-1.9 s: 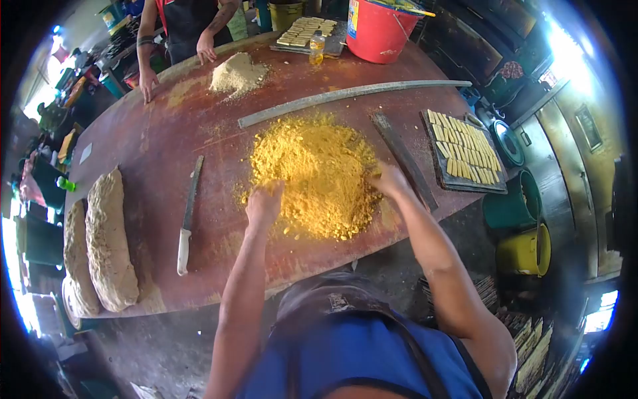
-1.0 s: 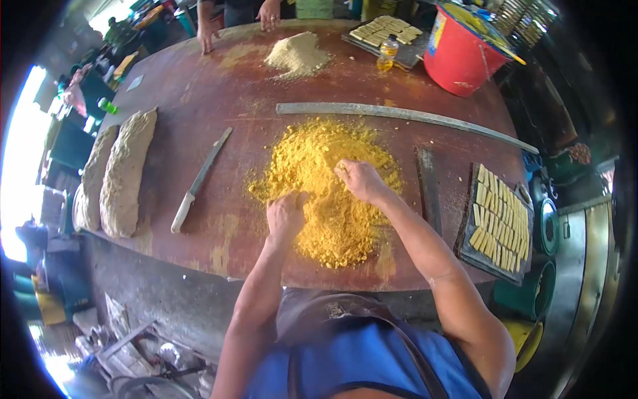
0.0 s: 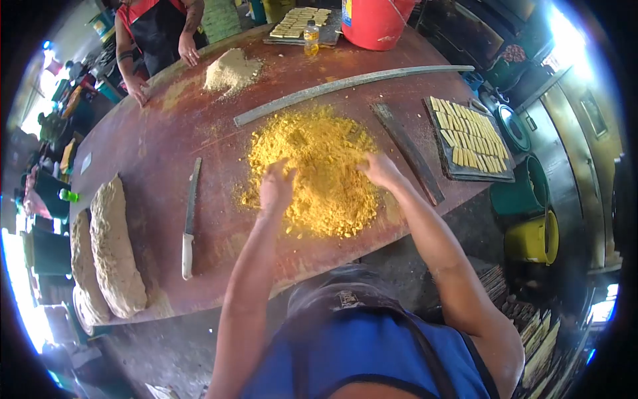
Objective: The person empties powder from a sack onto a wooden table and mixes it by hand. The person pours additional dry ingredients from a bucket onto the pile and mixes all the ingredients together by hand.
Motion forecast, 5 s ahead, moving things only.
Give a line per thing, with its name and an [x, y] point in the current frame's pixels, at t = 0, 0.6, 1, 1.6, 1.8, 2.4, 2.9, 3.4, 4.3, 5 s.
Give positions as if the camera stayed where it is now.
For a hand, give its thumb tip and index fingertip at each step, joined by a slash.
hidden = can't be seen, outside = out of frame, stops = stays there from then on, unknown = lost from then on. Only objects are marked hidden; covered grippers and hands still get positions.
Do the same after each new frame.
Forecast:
left hand: [294, 166]/[286, 161] [290, 167]/[288, 178] [282, 190]/[279, 193] [299, 172]/[295, 174] [295, 176]/[296, 174] [287, 178]/[290, 181] [283, 189]/[287, 193] [291, 158]/[284, 159] [298, 162]/[289, 159] [306, 171]/[292, 160]
right hand: [351, 164]/[358, 165] [347, 136]/[350, 136] [322, 139]/[330, 143] [313, 134]/[315, 132] [340, 147]/[341, 141] [328, 153]/[325, 147] [302, 141]/[298, 143] [298, 142]/[290, 138] [327, 154]/[329, 137] [298, 147]/[292, 136]

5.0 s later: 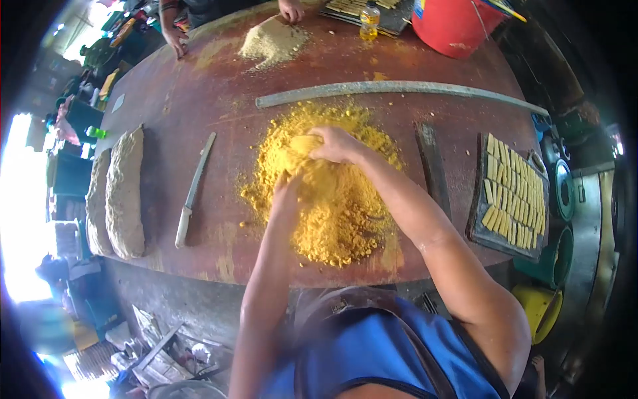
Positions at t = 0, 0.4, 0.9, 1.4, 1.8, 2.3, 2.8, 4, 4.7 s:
blue bowl of yellow paste: [496, 6] [496, 6] [496, 6] [496, 6] [496, 6] [496, 6] [496, 6] outside outside
left hand: [308, 188]/[298, 170] [294, 173]/[288, 177] [271, 215]/[262, 199] [267, 214]/[267, 210] [282, 204]/[278, 199] [279, 195]/[281, 198] [258, 208]/[252, 195] [264, 226]/[259, 221] [258, 229]/[250, 224]
right hand: [309, 157]/[308, 139] [387, 189]/[392, 187] [335, 198]/[344, 193] [352, 135]/[358, 126] [343, 150]/[333, 137] [339, 160]/[345, 153] [423, 65]/[416, 57] outside outside

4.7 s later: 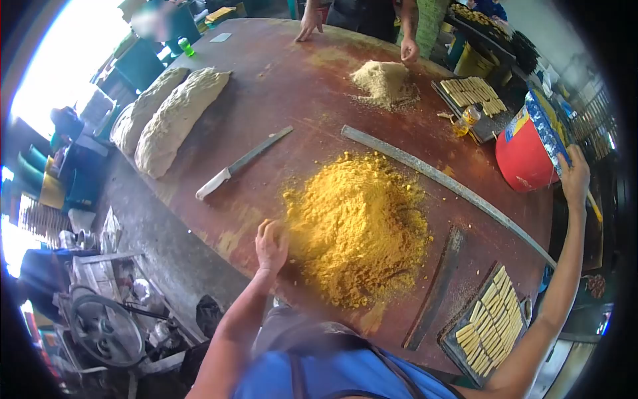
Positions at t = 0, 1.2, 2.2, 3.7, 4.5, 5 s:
red plastic bucket: [525, 152] [525, 152] [555, 164] [491, 167] [498, 181] [453, 195]
blue bowl of yellow paste: [546, 125] [350, 108] [344, 102] stops
left hand: [283, 233]/[279, 224] [249, 221]/[251, 213] [439, 223]/[444, 216] [514, 233]/[511, 223] [509, 251]/[518, 218] [409, 261]/[415, 220]
right hand: [563, 155]/[568, 142] [340, 137]/[344, 133] [530, 204]/[536, 197] [561, 210]/[556, 203] [579, 186]/[569, 185] [572, 176]/[564, 190]

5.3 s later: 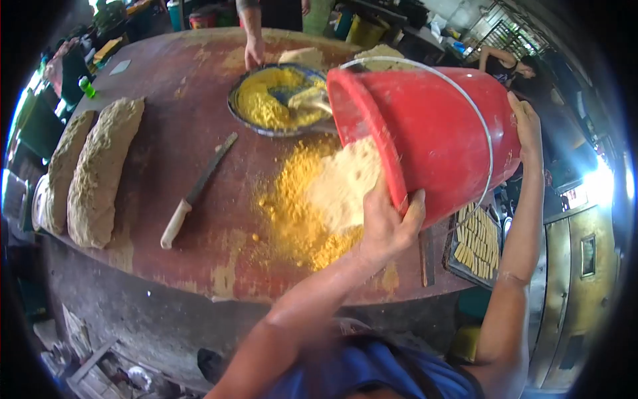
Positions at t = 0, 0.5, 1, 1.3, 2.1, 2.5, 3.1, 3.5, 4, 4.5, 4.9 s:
red plastic bucket: [427, 143] [434, 141] [469, 133] [489, 141] [505, 115] [499, 120] [492, 117] stops
pile of yellow powder mixture: [304, 204] [304, 204] [304, 204] [304, 204] [304, 204] [304, 204] [323, 205] [330, 206] [316, 208] [324, 209] [326, 203]
left hand: [416, 194]/[405, 162] [416, 192]/[407, 163] [458, 194]/[450, 162] [484, 192]/[477, 168] [495, 152]/[501, 150] [464, 112]/[471, 101] [304, 182]/[286, 185] [318, 179]/[302, 169] [307, 165]/[298, 175] [312, 157]/[311, 154] [283, 179]/[284, 176]
right hand: [510, 100]/[510, 115] [520, 92]/[523, 113] [548, 97]/[545, 109] [538, 112]/[533, 117] [475, 153]/[468, 149] [464, 141]/[455, 136] [373, 177]/[371, 176] [384, 168]/[383, 160] [364, 143]/[350, 141] [368, 162]/[364, 150] [404, 216]/[410, 209]

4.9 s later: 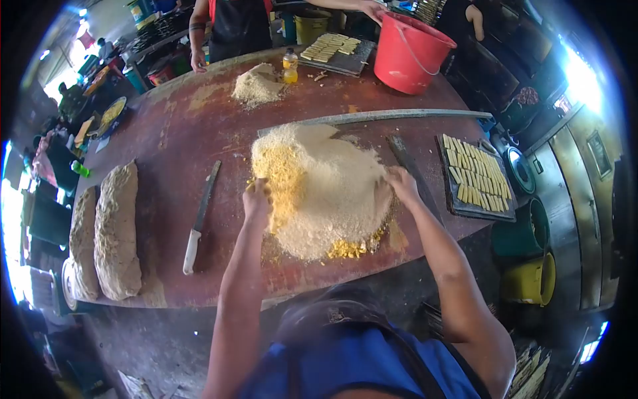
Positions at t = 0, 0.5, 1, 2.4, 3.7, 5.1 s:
left hand: [263, 182]/[265, 179] [300, 167]/[291, 173] [303, 158]/[300, 161] [279, 202]/[272, 209] [305, 165]/[289, 162] [284, 161]/[278, 158]
right hand: [387, 176]/[393, 168] [344, 153]/[341, 156] [335, 138]/[335, 135] [361, 141]/[352, 130] [352, 144]/[352, 140] [341, 130]/[338, 123]

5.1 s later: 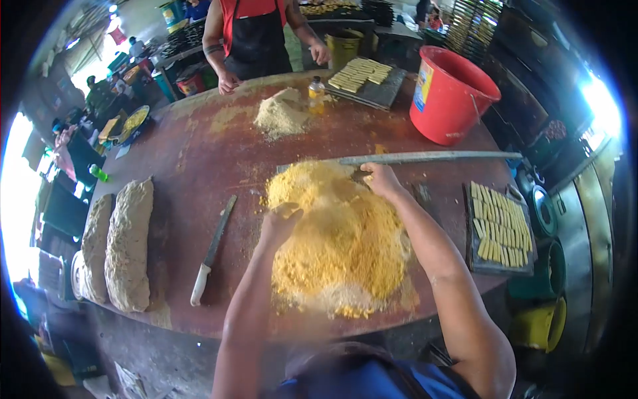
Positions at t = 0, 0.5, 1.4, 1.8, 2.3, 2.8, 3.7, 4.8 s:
long metal bar: [402, 157] [395, 138] [405, 143] stops
pile of yellow powder mixture: [337, 237] [335, 221] [340, 242] [334, 243] [339, 230] [331, 244] [337, 229] [329, 235]
left hand: [300, 213]/[294, 207] [280, 190]/[275, 188] [318, 197]/[302, 188] [273, 231]/[270, 236] [324, 202]/[325, 201] [307, 228]/[294, 223] [283, 225]/[272, 225] [300, 221]/[298, 217]
right hand: [364, 179]/[362, 170] [354, 141]/[348, 133] [333, 204]/[324, 183] [378, 216]/[385, 202] [343, 201]/[338, 183] [383, 234]/[390, 219] [378, 184]/[373, 176] [350, 197]/[350, 190]

